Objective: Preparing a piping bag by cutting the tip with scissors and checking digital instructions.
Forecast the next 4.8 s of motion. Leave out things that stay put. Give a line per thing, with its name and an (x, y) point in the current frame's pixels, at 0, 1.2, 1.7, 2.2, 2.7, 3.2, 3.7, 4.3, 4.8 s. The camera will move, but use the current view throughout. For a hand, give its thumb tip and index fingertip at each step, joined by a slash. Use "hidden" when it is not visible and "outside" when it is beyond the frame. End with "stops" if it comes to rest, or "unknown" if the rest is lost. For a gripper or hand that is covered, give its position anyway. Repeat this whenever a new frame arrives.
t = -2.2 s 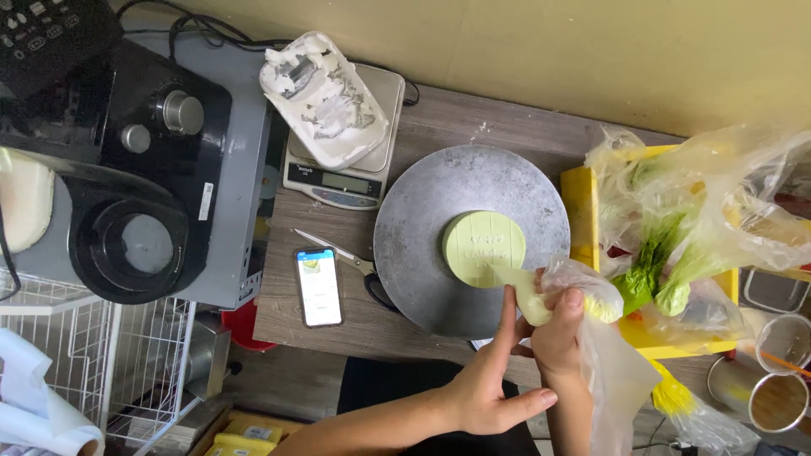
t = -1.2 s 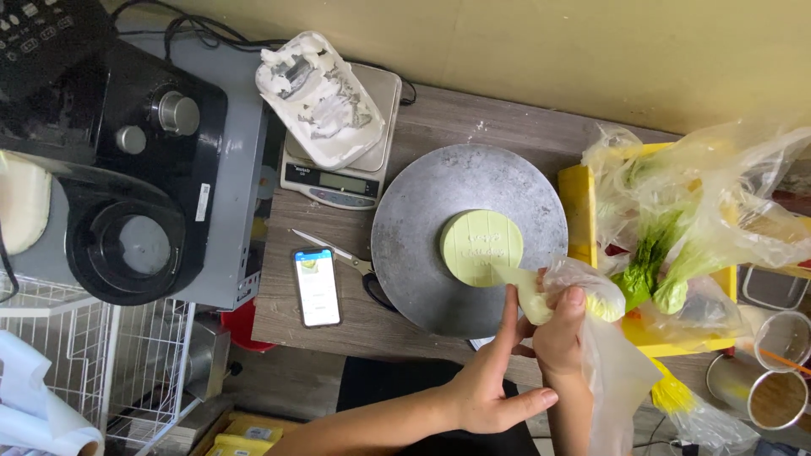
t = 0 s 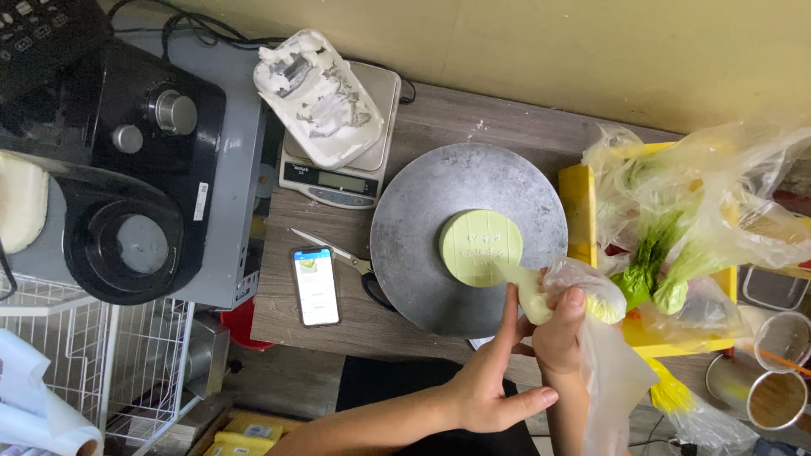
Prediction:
piping bag of pale cream frosting: (536, 300) (546, 292) (534, 289) (531, 289) (531, 291) (552, 299) (575, 355) (583, 382) (571, 417)
left hand: (550, 396)/(503, 289) (547, 402)/(509, 295) (542, 398)/(500, 291) (540, 397)/(496, 290) (541, 398)/(498, 290) (539, 406)/(520, 302) (477, 325)/(484, 317) (475, 339)/(482, 339) (479, 355)/(485, 359)
right hand: (581, 293)/(537, 279) (601, 297)/(570, 291) (580, 284)/(541, 271) (577, 282)/(539, 268) (578, 283)/(537, 271) (607, 301)/(574, 288) (663, 362)/(620, 364) (670, 394)/(627, 394) outside

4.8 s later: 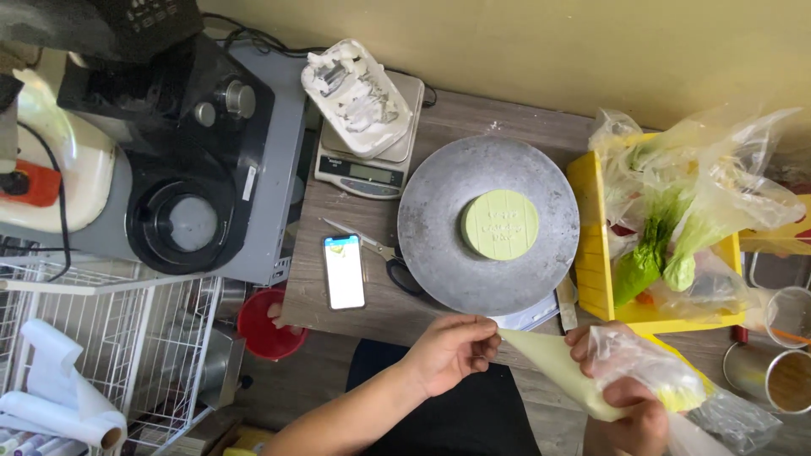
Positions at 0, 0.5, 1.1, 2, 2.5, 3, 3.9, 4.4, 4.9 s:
piping bag of pale cream frosting: (573, 371) (549, 400) (501, 443) (498, 428) (471, 376) (336, 333) (283, 297) (250, 333) (286, 332)
scissors with dark blue handles: (387, 252) (387, 252) (387, 252) (387, 252) (387, 252) (387, 252) (423, 280) (403, 357) (411, 323)
left hand: (487, 327)/(492, 332) (473, 330)/(482, 340) (468, 368)/(466, 380) (459, 357)/(458, 365) (436, 382)/(451, 334) (351, 347)/(339, 316) (270, 300)/(294, 278) (246, 324)/(249, 294) (265, 346)/(287, 301)
right hand: (652, 414)/(607, 401) (601, 454)/(573, 428) outside outside (494, 382)/(467, 354) (357, 321)/(356, 318) (422, 315)/(439, 277) (392, 374)/(403, 341) (377, 339)/(403, 311)

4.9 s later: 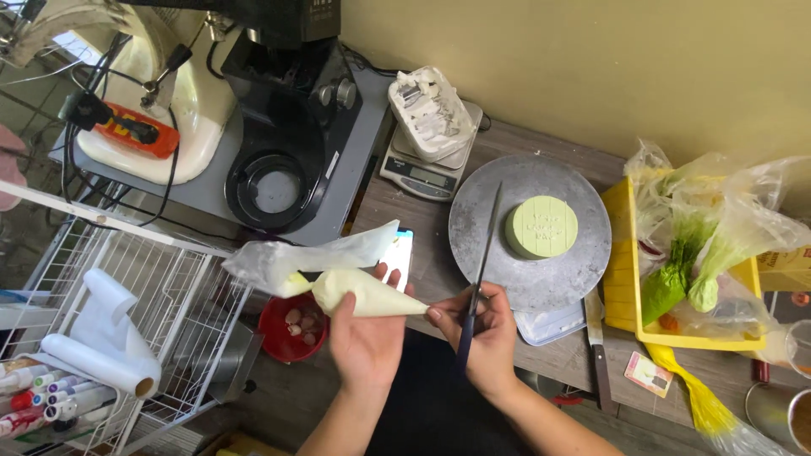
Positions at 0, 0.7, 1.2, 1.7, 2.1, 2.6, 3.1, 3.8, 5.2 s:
piping bag of pale cream frosting: (359, 293) (348, 283) (345, 299) (361, 308) (358, 314) (356, 314) (354, 312) (346, 292) (322, 202)
scissors with dark blue handles: (475, 296) (496, 252) (483, 300) (457, 335) (455, 329) (453, 321) (451, 319) (461, 324) (487, 392)
left hand: (345, 297)/(361, 268) (337, 296)/(334, 249) (329, 316)/(339, 265) (353, 328)/(353, 272) (351, 335)/(352, 280) (348, 332)/(349, 278) (347, 329)/(348, 277) (368, 293)/(349, 258) (299, 245)/(404, 198)
right hand: (436, 314)/(462, 292) (441, 273)/(473, 258) (484, 312)/(457, 289) (462, 360)/(429, 325) (456, 356)/(430, 325) (451, 351)/(429, 327) (451, 352)/(430, 329) (456, 337)/(457, 336) (497, 440)/(466, 378)

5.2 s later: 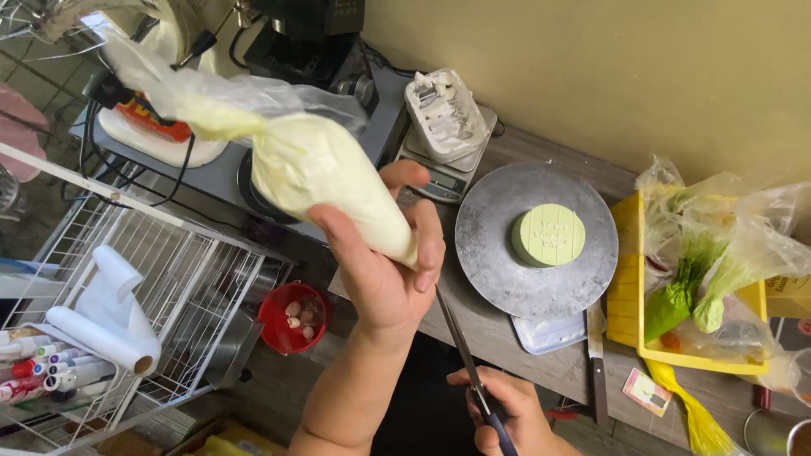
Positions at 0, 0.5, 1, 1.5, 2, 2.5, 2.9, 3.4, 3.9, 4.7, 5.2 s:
piping bag of pale cream frosting: (332, 181) (350, 178) (350, 177) (348, 177) (352, 175) (355, 179) (386, 199) (402, 217) (404, 225) (411, 221) (412, 220)
scissors with dark blue handles: (478, 388) (487, 393) (482, 389) (480, 386) (482, 385) (482, 384) (487, 366) (490, 362) (491, 363) (491, 356) (490, 355)
left hand: (307, 219)/(410, 185) (330, 209)/(422, 218) (336, 215)/(423, 230) (334, 213)/(420, 218) (338, 208)/(420, 222) (336, 203)/(422, 213) (381, 233)/(457, 206) (411, 264)/(438, 180) (411, 279)/(386, 154) (420, 268)/(432, 168) (423, 266)/(419, 162)
right hand: (484, 436)/(459, 375) (491, 441)/(466, 375) (491, 438)/(463, 375) (488, 433)/(464, 377) (486, 430)/(467, 384) (498, 431)/(459, 371) (510, 418)/(452, 344) (516, 423)/(462, 322) (524, 422)/(460, 312) (523, 413)/(459, 312) (525, 407)/(459, 307)

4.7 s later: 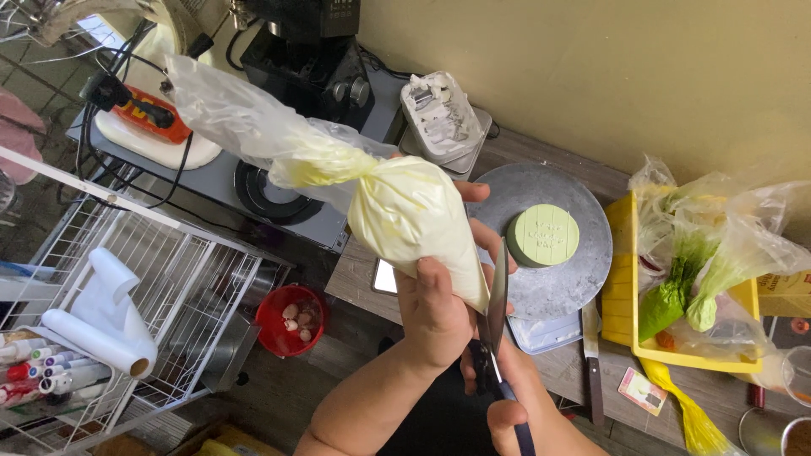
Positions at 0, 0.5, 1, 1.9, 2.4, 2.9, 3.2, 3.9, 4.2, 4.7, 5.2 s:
piping bag of pale cream frosting: (413, 223) (414, 222) (416, 209) (454, 165) (454, 169) (461, 168) (461, 164) stops
scissors with dark blue handles: (492, 357) (491, 356) (489, 359) (485, 335) stops
left hand: (424, 269)/(433, 170) (426, 267)/(420, 165) (430, 242)/(444, 172) (455, 181)/(489, 159) (462, 186)/(481, 145) (473, 186)/(483, 142) (469, 181)/(482, 141) (468, 180)/(485, 145) (468, 178)/(490, 145) (466, 175)/(483, 142) (469, 177)/(487, 148)
right hand: (525, 413)/(459, 313) (527, 406)/(459, 308) (526, 419)/(456, 324) (512, 399)/(461, 321) (510, 398)/(460, 321) (515, 390)/(463, 320) (516, 394)/(463, 322) stops

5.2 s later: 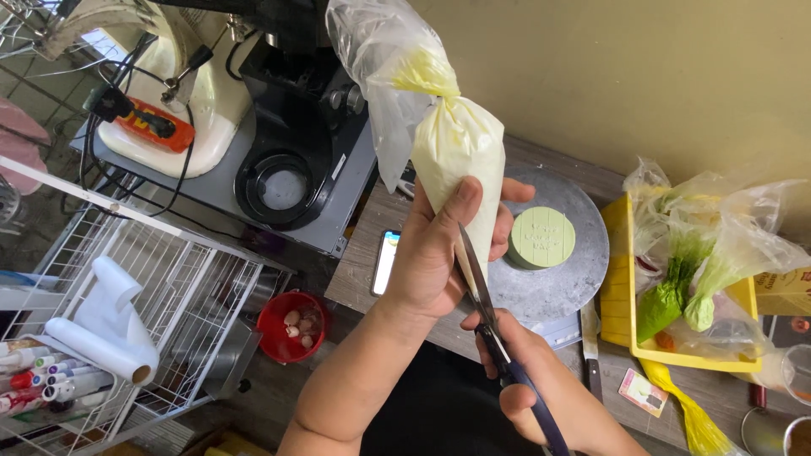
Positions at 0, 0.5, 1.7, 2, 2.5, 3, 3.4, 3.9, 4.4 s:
piping bag of pale cream frosting: (459, 166) (460, 166) (380, 172) (354, 212) (361, 227) (341, 215) (381, 207) (395, 215) (397, 213)
scissors with dark blue handles: (492, 333) (492, 333) (519, 377) (558, 299) (520, 267) (492, 317) (476, 342) (476, 335) (478, 333)
left hand: (468, 180)/(486, 153) (468, 182)/(486, 151) (343, 172)/(419, 157) (319, 254)/(396, 187) (331, 270)/(421, 230) (299, 246)/(390, 199) (347, 230)/(428, 223) (367, 238)/(429, 219) (373, 236)/(429, 214)
right hand: (521, 398)/(469, 324) (528, 398)/(469, 328) (517, 344)/(487, 354) (470, 331)/(504, 284) (447, 306)/(477, 270) (473, 344)/(462, 321) (488, 403)/(445, 323) (481, 397)/(455, 303) (481, 394)/(459, 301)

